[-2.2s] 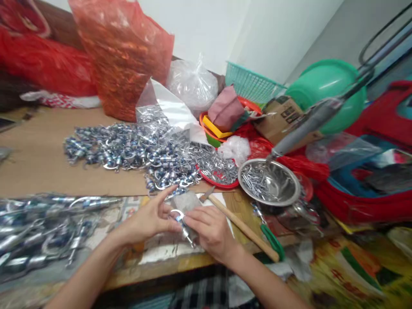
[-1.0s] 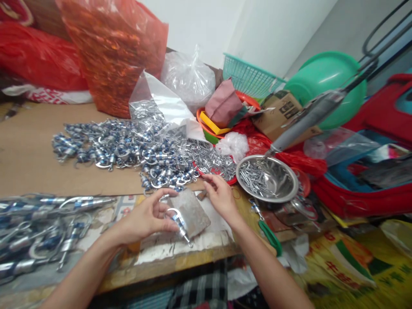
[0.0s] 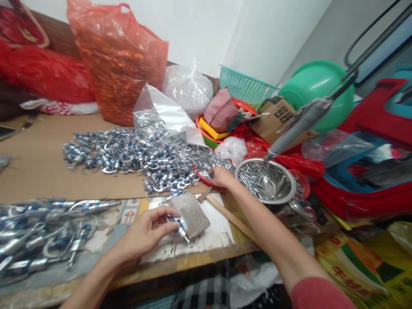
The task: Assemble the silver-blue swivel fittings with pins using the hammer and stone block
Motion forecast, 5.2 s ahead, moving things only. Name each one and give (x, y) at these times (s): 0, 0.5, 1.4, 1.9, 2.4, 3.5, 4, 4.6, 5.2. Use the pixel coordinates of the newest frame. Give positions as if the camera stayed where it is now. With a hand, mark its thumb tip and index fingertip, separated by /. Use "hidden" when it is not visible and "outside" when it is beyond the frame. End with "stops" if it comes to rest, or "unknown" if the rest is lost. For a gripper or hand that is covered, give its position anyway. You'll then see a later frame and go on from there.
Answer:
wooden-handled hammer: (234, 221) (234, 221) (234, 221) (232, 222) (229, 237) (227, 221) stops
left hand: (180, 222)/(180, 218) (178, 221)/(176, 212) (177, 220)/(170, 204) (176, 220)/(170, 203) (175, 220)/(171, 201) (181, 224)/(181, 209) (179, 223)/(183, 224) (182, 225)/(181, 213) (180, 222)/(175, 197)
right hand: (209, 181)/(211, 178) (184, 215)/(178, 213) (210, 199)/(208, 194) (229, 225)/(216, 206) (219, 232)/(206, 214) (193, 207)/(189, 209) (186, 229)/(190, 214) (189, 233)/(180, 229) (214, 174)/(211, 166)

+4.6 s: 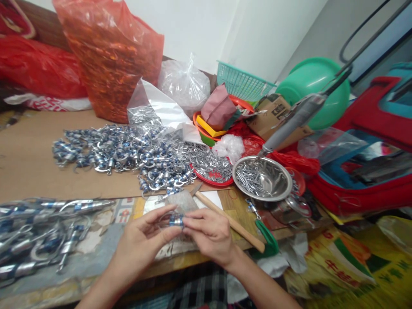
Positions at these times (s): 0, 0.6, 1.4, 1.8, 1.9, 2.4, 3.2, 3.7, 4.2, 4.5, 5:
silver-blue swivel fitting: (176, 222) (177, 229) (175, 228) (173, 223) (176, 230) (177, 227) (138, 213) hidden hidden hidden hidden
silver-blue swivel fitting: hidden hidden hidden hidden hidden hidden hidden hidden (142, 194) (139, 197) (178, 222)
left hand: (179, 224)/(178, 211) (177, 221)/(172, 195) (173, 223)/(172, 194) (174, 225)/(175, 217) (174, 225)/(177, 219) (173, 224)/(167, 206) (148, 221)/(139, 200) (142, 196)/(150, 187) (145, 199)/(150, 183) (139, 201)/(139, 195) (176, 217)/(177, 217)
right hand: (186, 232)/(177, 228) (212, 172)/(209, 164) (178, 226)/(174, 228) (176, 234)/(177, 238) (193, 223)/(184, 220) (224, 218)/(218, 203) (221, 215)/(218, 199) (210, 171)/(207, 166) (204, 170)/(203, 168) (211, 172)/(210, 171) (215, 171)/(213, 172)

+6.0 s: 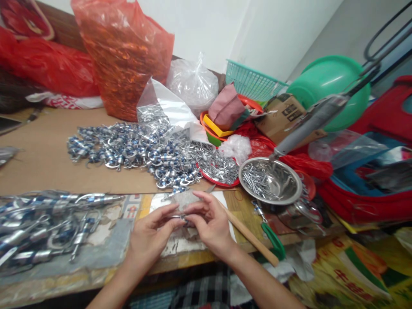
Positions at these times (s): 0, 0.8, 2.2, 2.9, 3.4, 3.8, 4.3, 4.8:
wooden-handled hammer: (238, 224) (238, 224) (238, 224) (238, 224) (238, 223) (240, 237) (237, 219) (237, 225)
silver-blue swivel fitting: (181, 219) (185, 224) (184, 229) (183, 228) (182, 227) (183, 226) (185, 228) (186, 226)
left hand: (180, 218)/(178, 207) (180, 218)/(181, 217) (183, 224)/(186, 210) (181, 224)/(182, 198) (181, 224)/(181, 198) (181, 223)/(180, 197) (182, 222)/(184, 210) (183, 224)/(188, 222)
right hand: (189, 217)/(193, 194) (196, 234)/(184, 229) (226, 177)/(220, 174) (182, 214)/(176, 214) (223, 215)/(222, 207) (228, 234)/(216, 212) (221, 213)/(218, 198) (225, 178)/(220, 176)

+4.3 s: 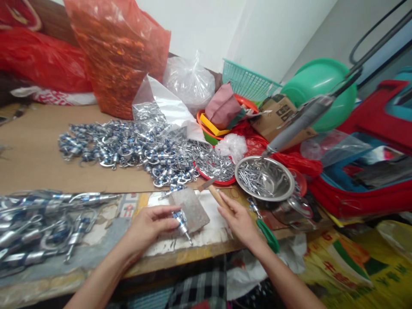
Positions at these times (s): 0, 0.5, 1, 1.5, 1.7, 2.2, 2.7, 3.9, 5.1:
left hand: (179, 220)/(182, 208) (181, 222)/(185, 220) (180, 220)/(181, 201) (180, 223)/(187, 215) (180, 223)/(186, 215) (178, 218)/(180, 221) (180, 222)/(181, 225) (179, 219)/(174, 195) (180, 219)/(174, 194)
right hand: (218, 211)/(215, 196) (222, 176)/(217, 174) (198, 192)/(194, 190) (186, 216)/(182, 218) (186, 218)/(183, 220) (194, 236)/(180, 232) (197, 238)/(182, 235) (218, 175)/(213, 174) (222, 211)/(221, 205)

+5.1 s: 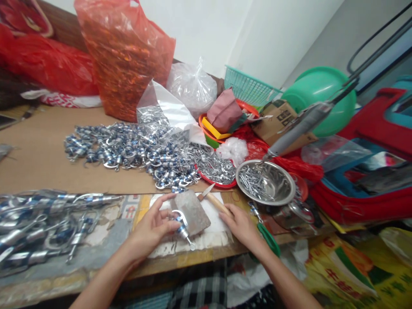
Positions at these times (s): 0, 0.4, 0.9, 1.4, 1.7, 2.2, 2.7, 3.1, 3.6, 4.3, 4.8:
wooden-handled hammer: (236, 220) (237, 242) (235, 218) stops
silver-blue swivel fitting: (182, 227) (184, 230) (187, 228) (190, 229) (190, 228) (187, 221) (190, 226) (192, 226) (189, 233) (186, 232) (184, 228)
left hand: (183, 220)/(177, 195) (184, 220)/(176, 195) (183, 222)/(184, 221) (187, 226)/(190, 226) (188, 227)/(191, 226) (186, 225)/(186, 209) (192, 229)/(197, 221) (190, 225)/(192, 227) (188, 227)/(190, 228) (189, 226)/(184, 198) (184, 224)/(180, 196)
right hand: (224, 213)/(223, 207) (230, 239)/(215, 218) (222, 211)/(218, 200) (221, 177)/(216, 177) (220, 177)/(216, 178) (192, 214)/(188, 214) (196, 225)/(192, 225) (205, 241)/(194, 238) (198, 239)/(190, 233) (220, 178)/(215, 171) (221, 177)/(216, 175)

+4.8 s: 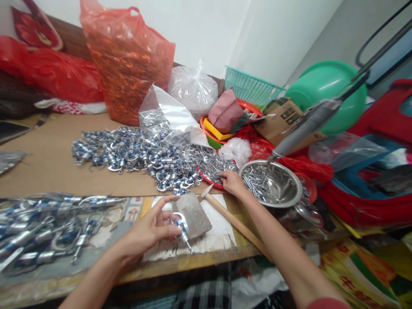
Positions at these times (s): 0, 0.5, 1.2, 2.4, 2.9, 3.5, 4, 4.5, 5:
silver-blue swivel fitting: hidden hidden hidden hidden hidden (126, 164) (185, 220) (185, 225) (181, 223)
right hand: (222, 178)/(217, 177) (193, 219)/(182, 221) (219, 214)/(215, 202) (228, 217)/(226, 204) (223, 216)/(222, 207) (217, 176)/(216, 170) (220, 172)/(219, 171) (219, 172)/(217, 173) (194, 221)/(193, 224)

